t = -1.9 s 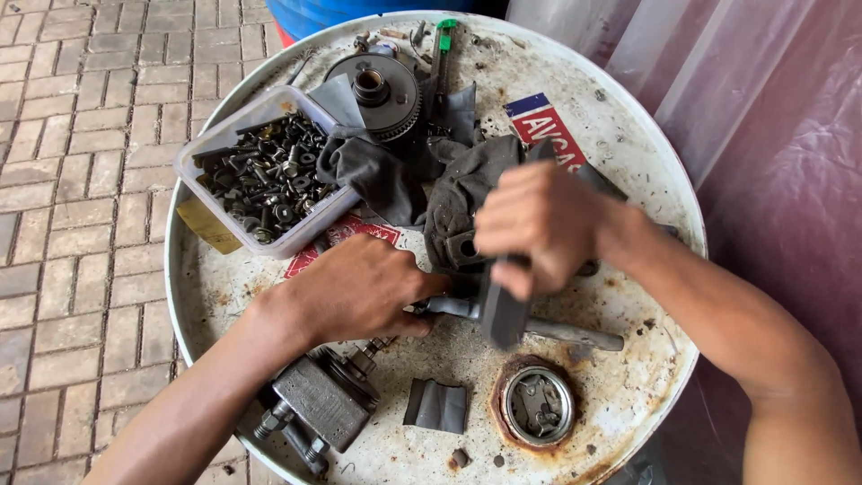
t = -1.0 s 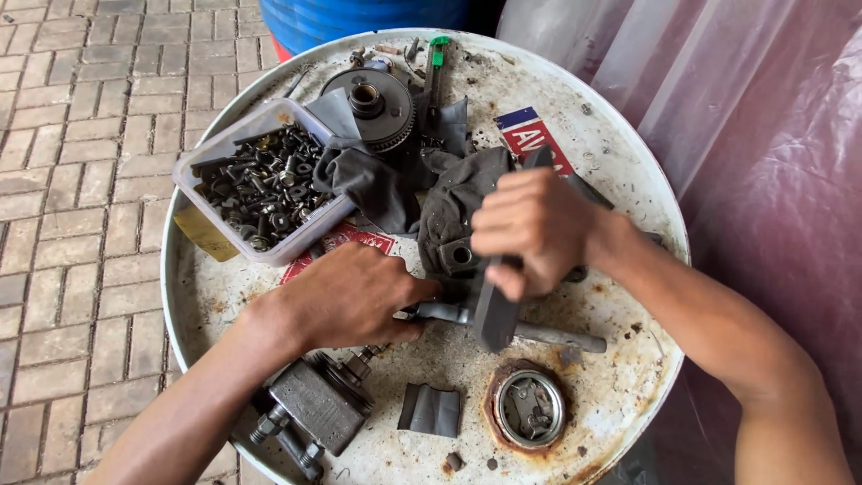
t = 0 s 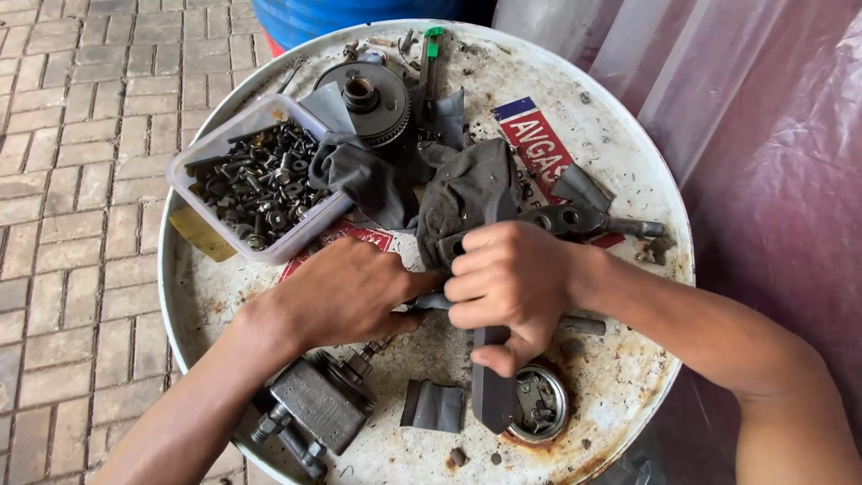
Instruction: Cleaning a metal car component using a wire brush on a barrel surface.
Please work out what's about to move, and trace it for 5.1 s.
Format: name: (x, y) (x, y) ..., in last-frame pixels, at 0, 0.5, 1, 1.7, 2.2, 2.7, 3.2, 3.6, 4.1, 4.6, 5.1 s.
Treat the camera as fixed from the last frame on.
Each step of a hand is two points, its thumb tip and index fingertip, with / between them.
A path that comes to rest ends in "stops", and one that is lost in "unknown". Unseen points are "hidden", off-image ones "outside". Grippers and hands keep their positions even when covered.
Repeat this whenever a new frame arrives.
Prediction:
dark-handled wire brush: (496, 318) (504, 248) (516, 222) (493, 292) (507, 222) (505, 257) (491, 320) (493, 304) (502, 239) stops
metal bracket arm with holes: (442, 302) (515, 311) (513, 309) (435, 295) (509, 298) (511, 305) (433, 296) (435, 295) (511, 301) (511, 302) (506, 325)
left hand: (428, 325)/(424, 291) (423, 326)/(421, 296) (421, 323)/(435, 273) (423, 315)/(420, 285) (425, 314)/(434, 266) (425, 311)/(439, 276) (422, 317)/(421, 285) (425, 313)/(413, 296) (429, 319)/(404, 296) (424, 317)/(417, 286) (427, 326)/(415, 296)
right hand: (476, 354)/(493, 319) (485, 275)/(503, 251) (488, 243)/(525, 230) (466, 332)/(498, 304) (481, 243)/(518, 232) (476, 288)/(509, 270) (468, 353)/(489, 317) (473, 344)/(489, 312) (482, 262)/(500, 244) (489, 249)/(513, 234) (474, 256)/(500, 237)

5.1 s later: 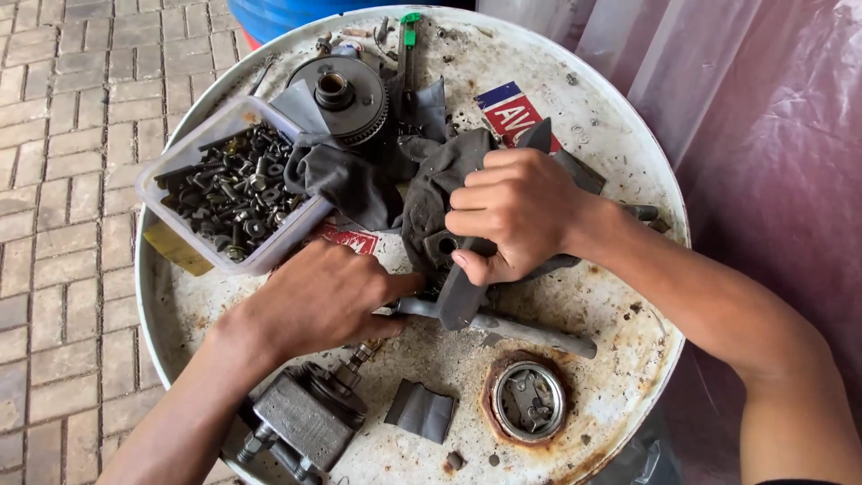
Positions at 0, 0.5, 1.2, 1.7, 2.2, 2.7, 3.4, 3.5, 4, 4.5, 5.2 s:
dark-handled wire brush: (489, 230) (513, 182) (536, 185) (505, 227) (462, 124) (457, 230) (461, 269) (458, 302) (460, 330) (468, 323) (470, 319)
metal bracket arm with holes: (493, 323) (489, 318) (491, 319) (493, 323) (495, 328) (490, 326) (489, 327) (506, 342) (545, 358) stops
left hand: (411, 329)/(399, 297) (404, 332)/(396, 298) (410, 326)/(394, 291) (411, 329)/(384, 301) (410, 316)/(390, 304) (413, 331)/(380, 310) (416, 331)/(388, 322) (411, 328)/(373, 325) (416, 300)/(422, 287) (444, 299)/(401, 316) (434, 294)/(402, 305)
right hand: (457, 254)/(483, 232) (493, 170)/(518, 175) (519, 164)/(536, 181) (490, 251)/(518, 221) (473, 71)/(442, 135) (436, 200)/(469, 228) (425, 297)/(470, 268) (421, 355)/(467, 311) (417, 389)/(462, 344) (432, 370)/(456, 333) (428, 368)/(455, 334)

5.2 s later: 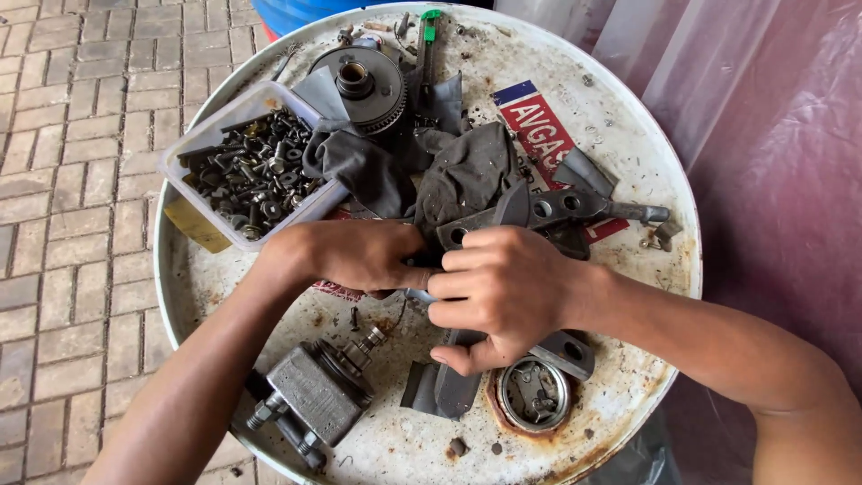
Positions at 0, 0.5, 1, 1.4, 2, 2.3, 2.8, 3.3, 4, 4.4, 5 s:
dark-handled wire brush: (481, 304) (488, 253) (494, 241) (498, 228) (488, 265) (485, 319) (482, 269) (495, 240) (484, 258) (485, 275) (475, 313)
metal bracket arm with holes: (552, 346) (504, 323) (502, 319) (501, 316) (508, 328) (556, 351) (520, 332) (507, 320) (507, 325) (524, 334) (553, 344)
left hand: (446, 280)/(412, 291) (450, 278)/(416, 296) (447, 267)/(415, 289) (450, 273)/(412, 295) (454, 276)/(415, 296) (448, 271)/(410, 293) (432, 269)/(394, 279) (450, 263)/(395, 278) (441, 269)/(395, 286) (433, 272)/(408, 292) (427, 276)/(398, 294)
right hand: (438, 350)/(465, 319) (460, 286)/(487, 264) (463, 275)/(490, 250) (462, 271)/(491, 250) (460, 292)/(484, 275) (451, 364)/(475, 336) (444, 312)/(478, 292) (472, 261)/(498, 260) (460, 279)/(488, 278) (467, 306)/(488, 288) (454, 346)/(470, 333)

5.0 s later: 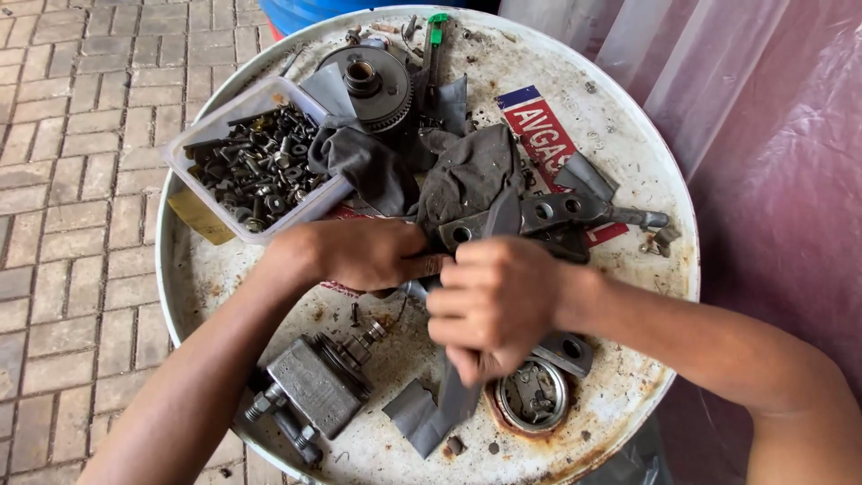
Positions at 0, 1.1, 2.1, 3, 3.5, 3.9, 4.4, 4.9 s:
dark-handled wire brush: (477, 310) (490, 254) (481, 277) (506, 242) (501, 276) (491, 285) (500, 307) (517, 290)
metal bracket arm with holes: (554, 344) (508, 324) (519, 330) (503, 320) (506, 328) (555, 363) (568, 373) (531, 341)
left hand: (430, 273)/(400, 290) (435, 263)/(409, 290) (434, 265)/(406, 288) (445, 272)/(404, 298) (444, 266)/(405, 295) (442, 278)/(398, 294) (442, 285)/(409, 294) (434, 284)/(417, 290)
right hand: (456, 342)/(471, 330) (468, 280)/(491, 268) (459, 306)/(477, 295) (488, 248)/(494, 242) (476, 310)/(468, 278) (458, 341)/(424, 296) (454, 366)/(411, 324) (485, 358)/(438, 337)

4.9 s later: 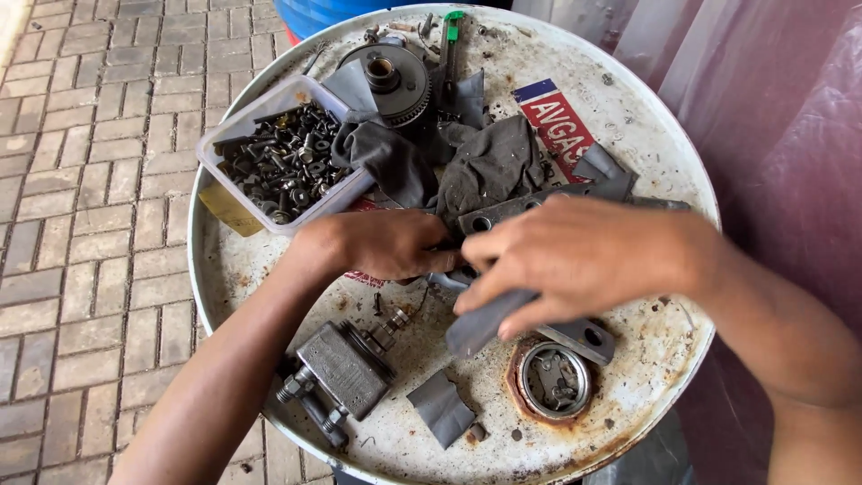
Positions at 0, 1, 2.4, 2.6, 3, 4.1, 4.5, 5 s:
dark-handled wire brush: (541, 273) (541, 219) (537, 237) (519, 276) (518, 270) (520, 256) (512, 275) (493, 292)
metal bracket arm with holes: (555, 326) (529, 301) (529, 307) (571, 331) (572, 333) (549, 322) (573, 336) (572, 330)
left hand: (458, 271)/(440, 278) (464, 263)/(457, 269) (464, 269)/(445, 275) (459, 273)/(431, 278) (455, 270)/(433, 276) (452, 274)/(427, 276) (448, 271)/(426, 275) (439, 268)/(429, 272)
right hand: (511, 340)/(464, 321) (514, 291)/(469, 265) (475, 304)/(522, 267) (462, 334)/(484, 291) (457, 342)/(478, 288) (453, 322)/(477, 273) (446, 342)/(466, 295) (447, 351)/(480, 319)

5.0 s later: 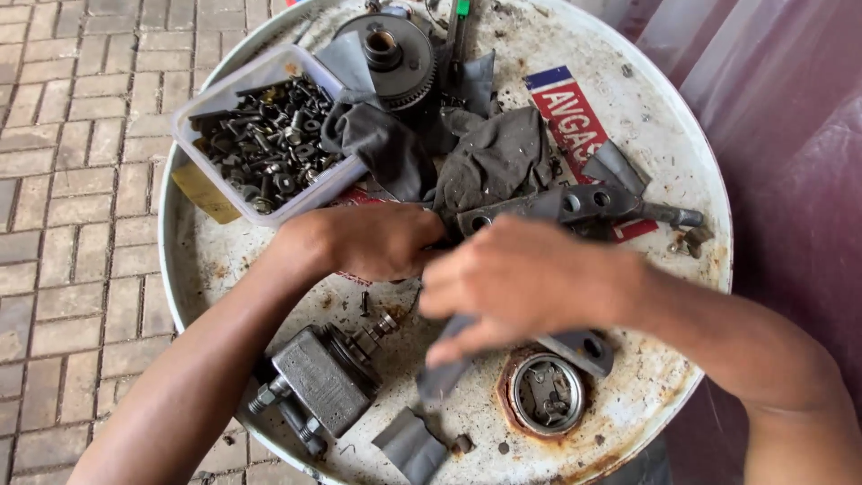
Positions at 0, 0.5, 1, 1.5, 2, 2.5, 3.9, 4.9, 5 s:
dark-handled wire brush: (485, 299) (513, 243) (507, 260) (549, 183) (552, 189) (539, 217) (530, 246) (539, 182) (529, 219)
metal bracket arm with holes: (566, 342) (525, 307) (529, 313) (519, 303) (513, 300) (521, 297) (550, 280) (526, 268) (554, 274)
left hand: (427, 268)/(416, 271) (449, 268)/(427, 265) (441, 265)/(413, 277) (457, 265)/(430, 281) (439, 303)/(403, 288) (441, 304)/(379, 290) (449, 273)/(417, 270) stops
right hand: (432, 362)/(469, 327) (454, 300)/(500, 267) (461, 332)/(489, 292) (494, 226)/(533, 195) (502, 213)/(533, 186) (491, 254)/(521, 221) (497, 243)/(530, 259) (501, 180)/(541, 191) (479, 243)/(515, 253)

